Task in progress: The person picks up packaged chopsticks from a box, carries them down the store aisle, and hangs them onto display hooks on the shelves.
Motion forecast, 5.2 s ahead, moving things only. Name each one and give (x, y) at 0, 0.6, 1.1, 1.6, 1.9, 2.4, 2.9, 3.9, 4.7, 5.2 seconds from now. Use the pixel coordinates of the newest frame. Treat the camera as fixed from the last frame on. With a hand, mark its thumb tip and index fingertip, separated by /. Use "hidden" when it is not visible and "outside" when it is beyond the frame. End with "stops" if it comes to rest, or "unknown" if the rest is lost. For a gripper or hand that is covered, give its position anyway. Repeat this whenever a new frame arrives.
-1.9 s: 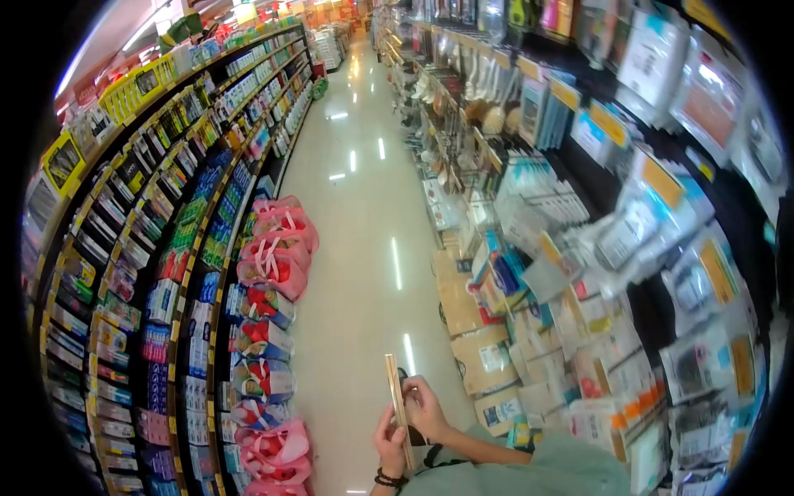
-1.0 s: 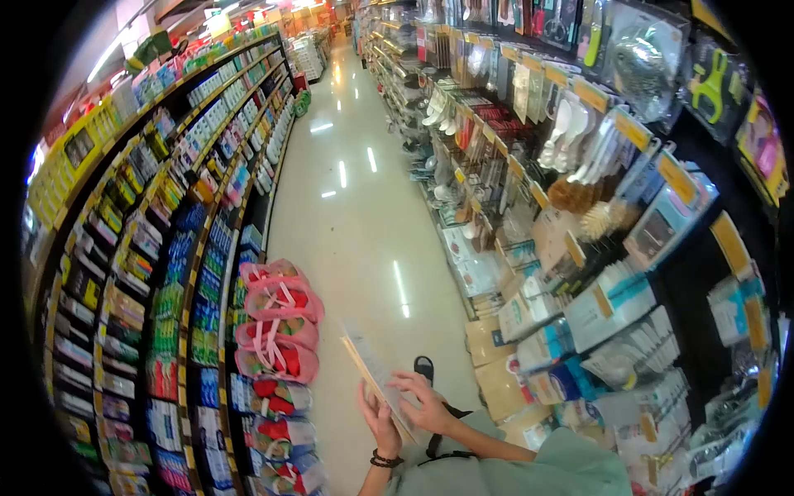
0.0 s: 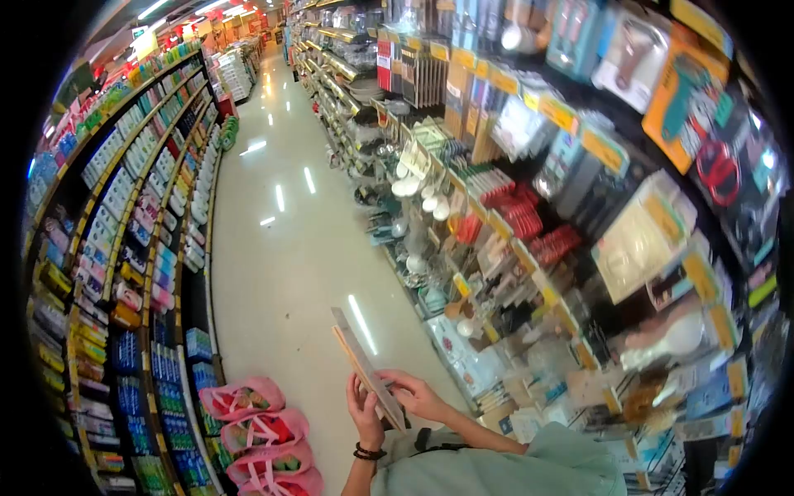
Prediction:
pink-edged pack of wooden chopsticks: (368, 370) (332, 215) (355, 126) (410, 89) (421, 78) (431, 68) (459, 67) hidden hidden hidden
left hand: (371, 394)/(354, 373) (334, 244)/(327, 237) (357, 155)/(346, 142) (405, 111)/(399, 91) (412, 99)/(406, 80) (430, 94)/(427, 78) (434, 103)/(437, 97) (394, 355)/(419, 372) outside unknown
right hand: (394, 392)/(380, 372) (355, 252)/(348, 227) (358, 166)/(355, 150) (403, 137)/(403, 136) (409, 120)/(416, 118) (413, 125)/(424, 125) (402, 152)/(411, 151) (391, 358)/(404, 385) outside unknown

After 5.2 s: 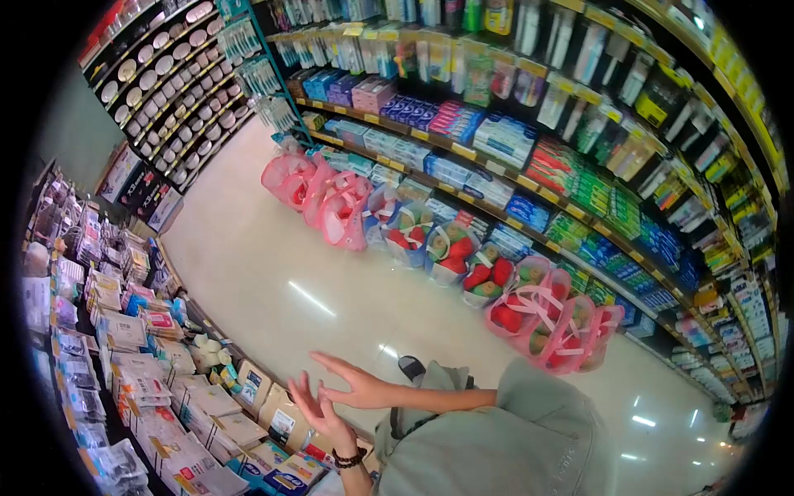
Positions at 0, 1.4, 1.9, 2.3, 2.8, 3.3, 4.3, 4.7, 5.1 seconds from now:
pink-edged pack of wooden chopsticks: hidden hidden (112, 152) (112, 152) (112, 152) (112, 152) (106, 157) (126, 135) (137, 146)
left hand: (324, 396)/(299, 375) (153, 219)/(150, 218) (130, 207)/(127, 206) (124, 208)/(123, 208) (112, 198)/(113, 198) (116, 172)/(116, 172) (103, 155)/(101, 157) (115, 144)/(115, 138) (120, 150)/(122, 143)
right hand: (328, 389)/(312, 356) (155, 218)/(156, 211) (131, 203)/(130, 203) (123, 205)/(125, 203) (113, 197)/(115, 194) (120, 169)/(121, 170) (112, 149)/(112, 150) (114, 141)/(119, 135) (128, 147)/(133, 146)

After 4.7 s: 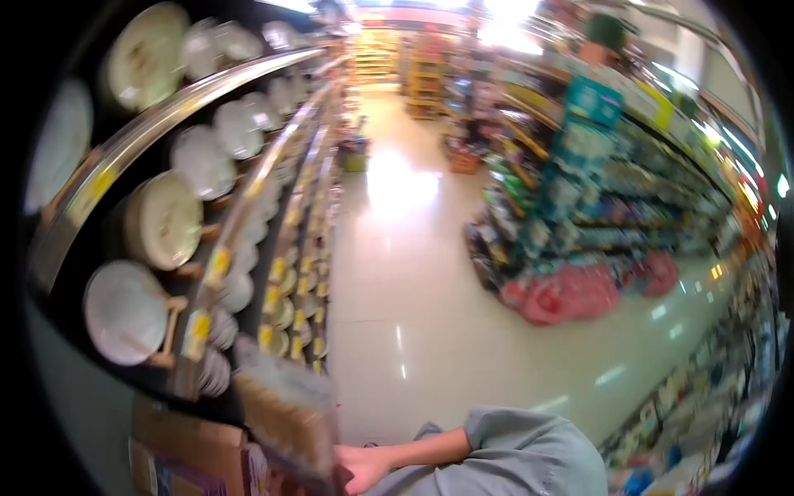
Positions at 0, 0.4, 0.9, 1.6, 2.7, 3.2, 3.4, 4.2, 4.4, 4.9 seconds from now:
pink-edged pack of wooden chopsticks: (288, 415) (520, 377) (596, 366) (642, 322) (702, 318) (709, 314) (715, 312) (725, 309) (727, 307) (730, 298)
left hand: (340, 493)/(299, 471) (534, 433)/(541, 403) (608, 365)/(615, 351) (649, 311)/(656, 307) (705, 303)/(707, 303) (714, 301)/(715, 302) (720, 302)/(721, 303) (728, 299)/(730, 301) (732, 298)/(731, 300) (734, 292)/(732, 293)
right hand: (336, 488)/(287, 442) (533, 400)/(518, 389) (604, 372)/(594, 364) (650, 325)/(643, 318) (710, 315)/(707, 310) (717, 311)/(715, 307) (722, 311)/(719, 307) (730, 308)/(728, 304) (733, 304)/(730, 302) (735, 295)/(732, 293)

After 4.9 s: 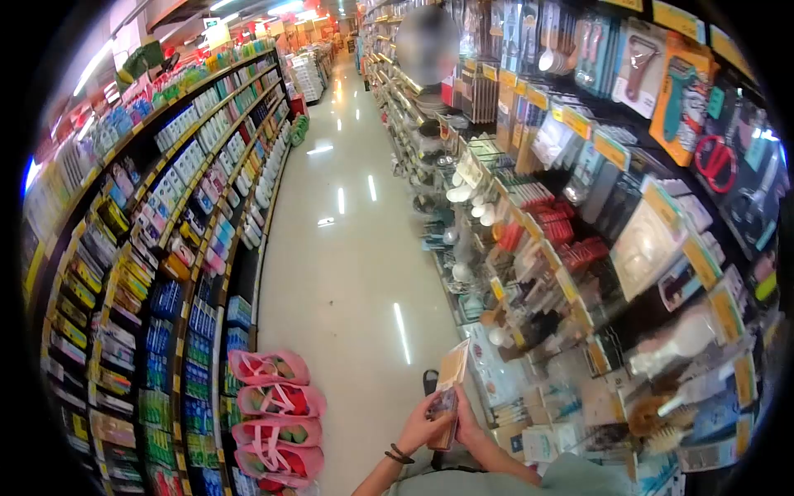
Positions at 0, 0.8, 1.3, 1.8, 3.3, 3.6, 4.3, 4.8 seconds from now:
pink-edged pack of wooden chopsticks: (448, 394) (434, 164) (467, 103) (481, 106) (481, 93) (507, 92) hidden hidden
left hand: (452, 414)/(441, 393) (438, 185)/(426, 165) (462, 123)/(460, 103) (472, 119)/(471, 101) (473, 114)/(475, 97) (502, 112)/(503, 95) (467, 220)/(473, 222) (457, 382)/(460, 390)
right hand: (456, 385)/(437, 390) (434, 202)/(438, 194) (457, 141)/(464, 136) (466, 136)/(478, 132) (460, 163)/(464, 160) (457, 165)/(460, 163) (463, 229)/(468, 226) (375, 421)/(381, 422)

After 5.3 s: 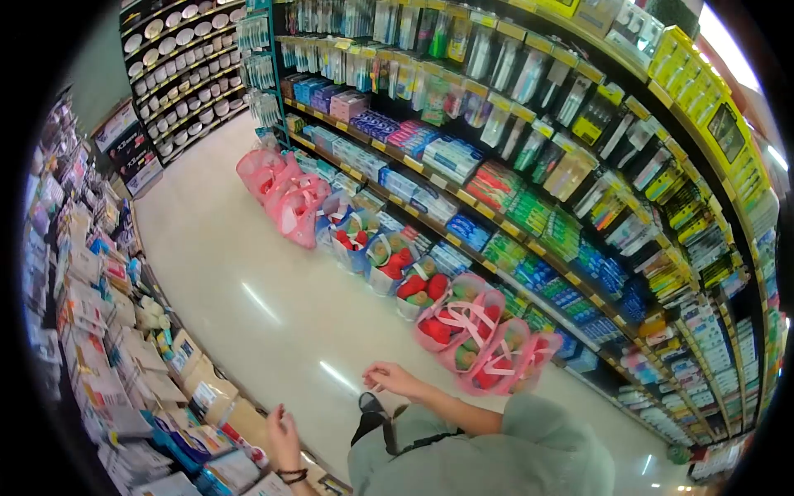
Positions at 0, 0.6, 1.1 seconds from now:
left hand: (291, 419)/(283, 410) (187, 239)/(185, 235) (151, 210)/(151, 210)
right hand: (370, 374)/(365, 376) (252, 257)/(250, 261) (199, 187)/(200, 191)

